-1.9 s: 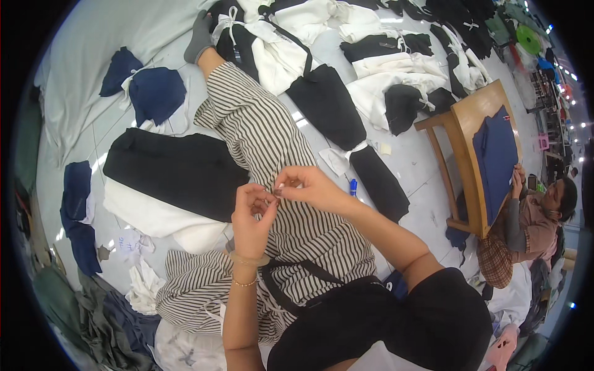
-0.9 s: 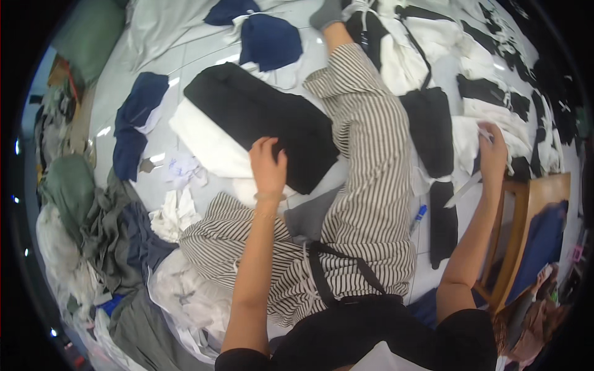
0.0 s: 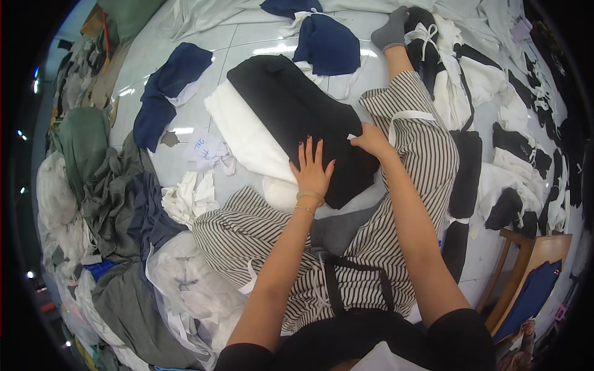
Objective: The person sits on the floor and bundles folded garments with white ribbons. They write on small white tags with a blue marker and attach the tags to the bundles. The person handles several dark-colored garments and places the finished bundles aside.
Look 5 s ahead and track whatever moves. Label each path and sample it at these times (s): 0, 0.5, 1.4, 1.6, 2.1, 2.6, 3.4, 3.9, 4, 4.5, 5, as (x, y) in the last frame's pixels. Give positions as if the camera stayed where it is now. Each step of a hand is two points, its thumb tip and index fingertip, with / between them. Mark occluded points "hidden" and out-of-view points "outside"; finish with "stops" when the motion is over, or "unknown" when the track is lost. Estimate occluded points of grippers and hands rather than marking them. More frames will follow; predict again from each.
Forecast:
folded black garment: (297, 125) (294, 122) (298, 127) (297, 129) (295, 129) (281, 127) (285, 128) (284, 128) (288, 127) (290, 128) (281, 128)
white ribbon: (401, 117) (360, 163) (358, 149) (360, 154) (362, 166) (358, 168) (327, 154) (331, 165) (333, 165) (350, 152) (383, 134)
left hand: (330, 161)/(318, 141) (310, 133)/(283, 133) (311, 134)/(272, 128) unknown
right hand: (350, 143)/(356, 131) (316, 176)/(309, 158) (352, 142)/(358, 140) (352, 142)/(359, 140) (347, 145)/(351, 140) (319, 169)/(307, 160) (320, 158)/(326, 160) (324, 155)/(324, 159) (326, 155)/(325, 157) (344, 141)/(342, 141) (388, 112)/(388, 114)

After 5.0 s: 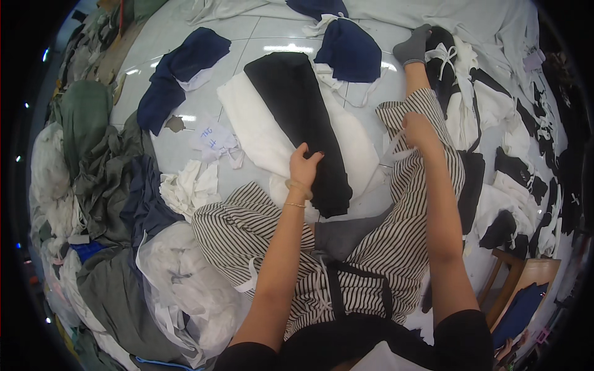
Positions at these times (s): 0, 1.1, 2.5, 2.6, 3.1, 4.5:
white ribbon: (396, 147) (276, 128) (281, 125) (281, 123) (286, 141) hidden
left hand: (320, 152)/(313, 154) (282, 122)/(290, 134) (266, 122)/(271, 119) (264, 126)/(267, 119) (227, 159)/(222, 157) (166, 159)/(168, 153)
right hand: (406, 126)/(407, 128) (300, 133)/(303, 138) (353, 82)/(353, 84) (372, 69)/(371, 72) (386, 103)/(384, 96) (365, 212)/(358, 204)

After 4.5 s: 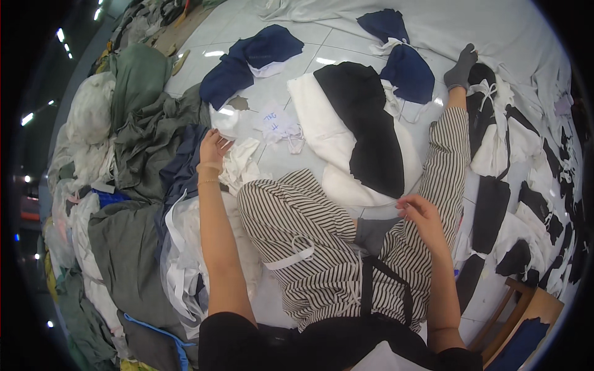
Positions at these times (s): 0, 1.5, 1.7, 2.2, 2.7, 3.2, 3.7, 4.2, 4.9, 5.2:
white tag: (226, 122) (455, 214) (453, 213) (442, 215) stops
blue marker: hidden hidden (461, 270) (441, 276) (474, 255) (472, 260) (483, 211) (478, 223) (453, 225) (452, 228)
blue marker cap: hidden hidden hidden (431, 285) (450, 254) (446, 269) (431, 253) hidden hidden hidden
left hand: (219, 133)/(223, 128) (434, 194)/(449, 187) (443, 187)/(455, 180) (431, 226)/(436, 208) (448, 268)/(453, 245) (446, 277)/(438, 273) (433, 258)/(428, 247) (431, 219)/(437, 206) (433, 228)/(443, 199) (432, 226)/(444, 198)
right hand: (404, 208)/(399, 201) (458, 240)/(466, 216) (440, 251)/(458, 225) (454, 260)/(455, 270) (491, 245)/(491, 249) (472, 250)/(473, 254) (495, 213)/(481, 198) (473, 217)/(473, 210) (445, 219)/(450, 213) (443, 222)/(448, 217)

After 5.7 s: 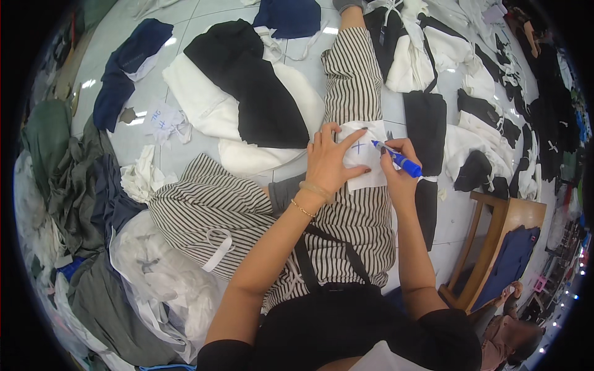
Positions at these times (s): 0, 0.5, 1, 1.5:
blue marker: (398, 159) (405, 159) (384, 184) (391, 183)
left hand: (361, 169)/(362, 133) (362, 172)/(362, 133) (357, 185)/(358, 143) (358, 185)/(358, 142)
right hand: (382, 154)/(386, 148) (391, 155)/(394, 152) (372, 181)/(376, 171) (377, 182)/(380, 173)

